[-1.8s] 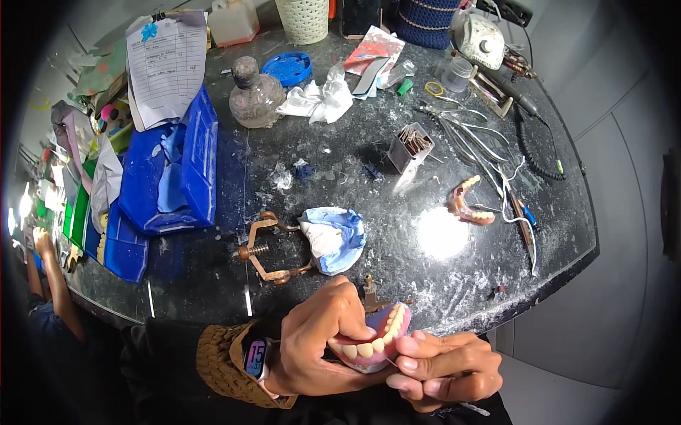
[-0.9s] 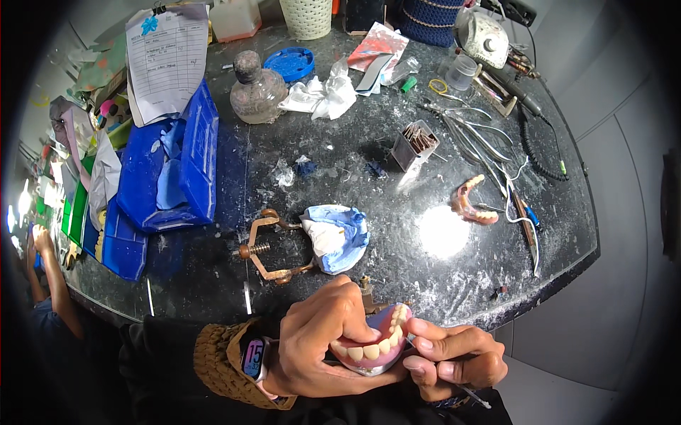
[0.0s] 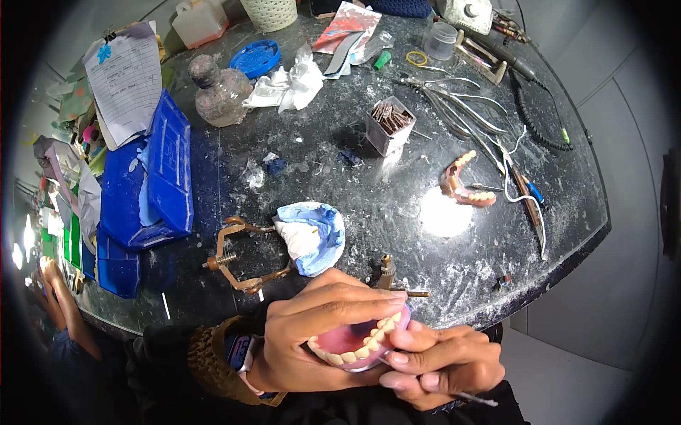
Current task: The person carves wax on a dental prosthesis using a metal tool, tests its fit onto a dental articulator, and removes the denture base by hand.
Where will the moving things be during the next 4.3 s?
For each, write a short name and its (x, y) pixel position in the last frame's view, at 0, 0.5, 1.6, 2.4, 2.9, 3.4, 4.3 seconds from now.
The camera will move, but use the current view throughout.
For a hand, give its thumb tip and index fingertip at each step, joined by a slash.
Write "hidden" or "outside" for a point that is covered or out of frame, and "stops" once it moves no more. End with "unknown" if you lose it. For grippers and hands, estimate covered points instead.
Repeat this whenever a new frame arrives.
pink wax denture on cast with brass articulator arm: (360, 341) (354, 342) (354, 344) (355, 343) (348, 349) stops
metal wax carving tool: (436, 387) (412, 397) (422, 392) (415, 397) (445, 378) (446, 378) (426, 394)
left hand: (397, 363)/(400, 304) (390, 335)/(397, 301) (385, 358)/(392, 297) (394, 345)/(396, 301) (383, 370)/(397, 327) (384, 370)/(398, 324) (391, 369)/(399, 313)
right hand: (384, 372)/(422, 371) (369, 374)/(398, 385) (373, 377)/(407, 387) (382, 373)/(418, 385) (390, 369)/(440, 364) (384, 373)/(444, 365) (368, 374)/(408, 383)

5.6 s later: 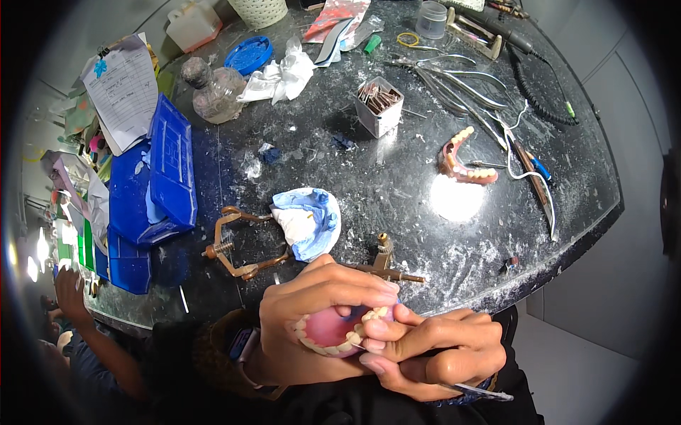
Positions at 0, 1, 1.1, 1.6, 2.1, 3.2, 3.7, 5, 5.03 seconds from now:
pink wax denture on cast with brass articulator arm: (340, 328) (341, 339) (347, 346) (347, 356) (346, 355) (345, 359) (339, 347) (352, 350) (353, 351)
metal wax carving tool: (432, 377) (454, 368) (453, 382) (454, 371) (448, 370) (457, 362) (459, 343) (436, 394) (437, 395)
left hand: (391, 340)/(388, 293) (360, 372)/(361, 298) (351, 383)/(368, 319) (342, 399)/(377, 338) (339, 398)/(378, 338) (336, 398)/(372, 345) (336, 393)/(355, 334) (377, 384)/(333, 342) (377, 383)/(333, 343)
right hand: (362, 352)/(413, 364) (381, 375)/(438, 360) (387, 385)/(418, 376) (393, 375)/(423, 366) (406, 368)/(439, 360) (402, 366)/(407, 367) (406, 379)/(444, 342) (396, 374)/(430, 383) (395, 374)/(428, 384)

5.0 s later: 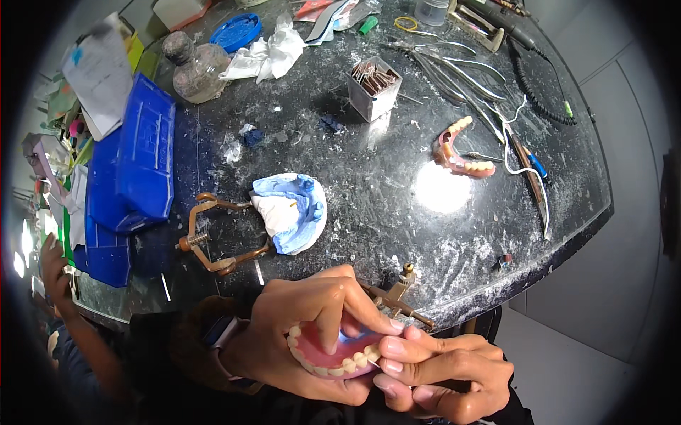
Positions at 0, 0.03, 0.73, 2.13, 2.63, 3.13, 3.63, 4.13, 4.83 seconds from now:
pink wax denture on cast with brass articulator arm: (340, 352) (341, 353) (341, 350) (342, 341) (344, 342) (344, 341) (338, 338) (337, 333) (335, 331)
metal wax carving tool: (431, 397) (431, 398) (457, 370) (438, 377) (431, 382) (435, 382) (442, 376) (446, 367) (436, 371)
left hand: (367, 386)/(320, 344) (368, 386)/(320, 346) (371, 374)/(322, 348) (378, 361)/(328, 341) (386, 359)/(328, 341) (390, 359)/(330, 338) (385, 347)/(338, 328) (382, 352)/(327, 329) (382, 345)/(322, 328)
right hand: (387, 376)/(424, 386) (386, 376)/(422, 387) (387, 361)/(448, 360) (380, 362)/(434, 364) (375, 368)/(414, 371) (366, 365)/(420, 369) (367, 361)/(425, 365) (367, 358)/(430, 358) (365, 355)/(421, 362)

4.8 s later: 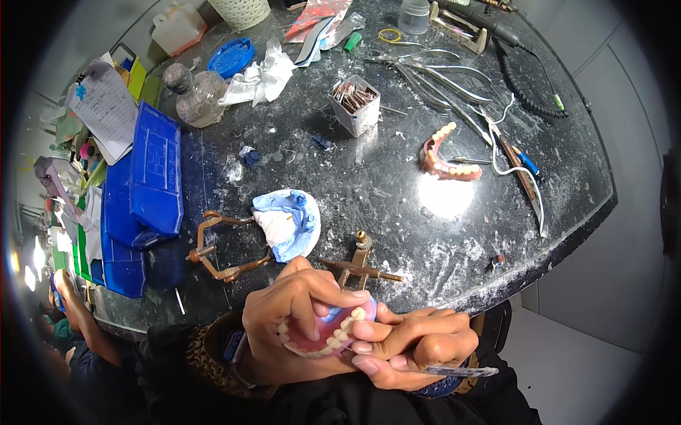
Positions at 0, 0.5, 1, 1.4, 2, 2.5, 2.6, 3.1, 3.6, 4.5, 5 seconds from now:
metal wax carving tool: (426, 368) (437, 353) (442, 359) (436, 366) (420, 376) (411, 384) (410, 385) (406, 389) (440, 360) (440, 356) (424, 366)
left hand: (376, 344)/(318, 326) (368, 343)/(313, 327) (360, 353)/(310, 326) (363, 354)/(312, 332) (383, 337)/(359, 298) (377, 346)/(382, 300) (374, 345)/(381, 301) (380, 344)/(376, 300) (376, 346)/(377, 302) (377, 337)/(375, 300) (377, 342)/(361, 301)
right hand: (357, 352)/(413, 359) (370, 355)/(422, 351) (377, 363)/(429, 346) (369, 362)/(419, 352) (367, 373)/(406, 365) (373, 359)/(402, 372) (371, 360)/(401, 374) (365, 360)/(405, 369) (371, 350)/(429, 351) (367, 341)/(429, 351) (360, 352)/(417, 356)

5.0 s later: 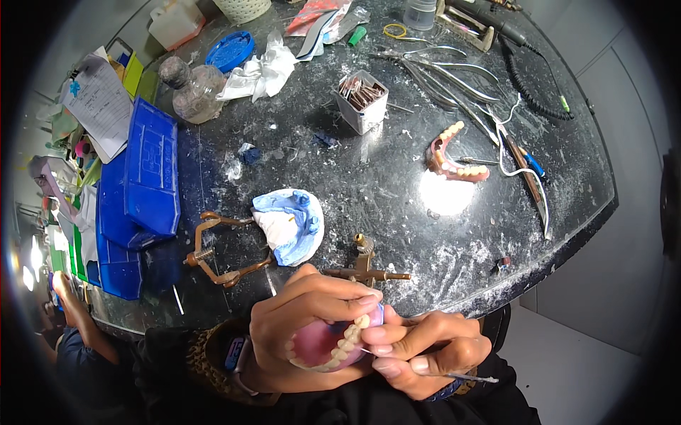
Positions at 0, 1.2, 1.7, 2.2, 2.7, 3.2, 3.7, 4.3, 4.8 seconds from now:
pink wax denture on cast with brass articulator arm: (331, 342) (335, 339) (335, 344) (338, 359) (342, 352) (341, 345) (340, 345) (340, 342) (335, 340)
metal wax carving tool: (431, 371) (425, 376) (432, 361) (444, 367) (445, 368) (403, 398) (397, 398) (399, 395) (394, 392)
left hand: (382, 346)/(368, 306) (383, 335)/(372, 308) (377, 334)/(368, 310) (388, 357)/(383, 338) (387, 363)/(383, 327) (386, 351)/(373, 319) (390, 365)/(365, 319) (383, 346)/(373, 310) (379, 336)/(373, 306)
right hand: (366, 358)/(424, 361) (357, 356)/(406, 365) (378, 376)/(425, 357) (396, 393)/(443, 358) (400, 391)/(443, 354) (371, 381)/(393, 390) (361, 373)/(387, 386) (358, 372)/(385, 382) (364, 363)/(391, 380)

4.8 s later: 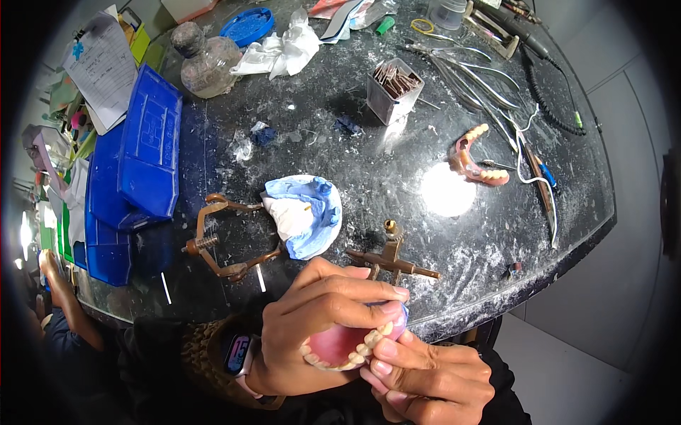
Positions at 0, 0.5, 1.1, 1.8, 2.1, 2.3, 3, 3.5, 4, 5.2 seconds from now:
metal wax carving tool: (411, 396) (415, 392) (418, 376) (444, 387) (437, 392) (429, 393) (448, 387) (463, 372) (481, 336) (514, 317)
left hand: (392, 339)/(394, 307) (397, 333)/(386, 315) (395, 347)/(384, 320) (397, 372)/(402, 324) (398, 373)/(403, 323) (395, 365)/(401, 325) (396, 363)/(386, 322) (393, 346)/(385, 318) (391, 358)/(390, 321) (396, 358)/(398, 314)
right hand: (380, 367)/(406, 385) (394, 369)/(425, 381) (408, 346)/(442, 365) (398, 374)/(427, 386) (394, 373)/(426, 381) (385, 369)/(415, 381) (383, 370)/(420, 375) (380, 363)/(446, 370) (467, 370)/(502, 295) (465, 306)/(500, 302)

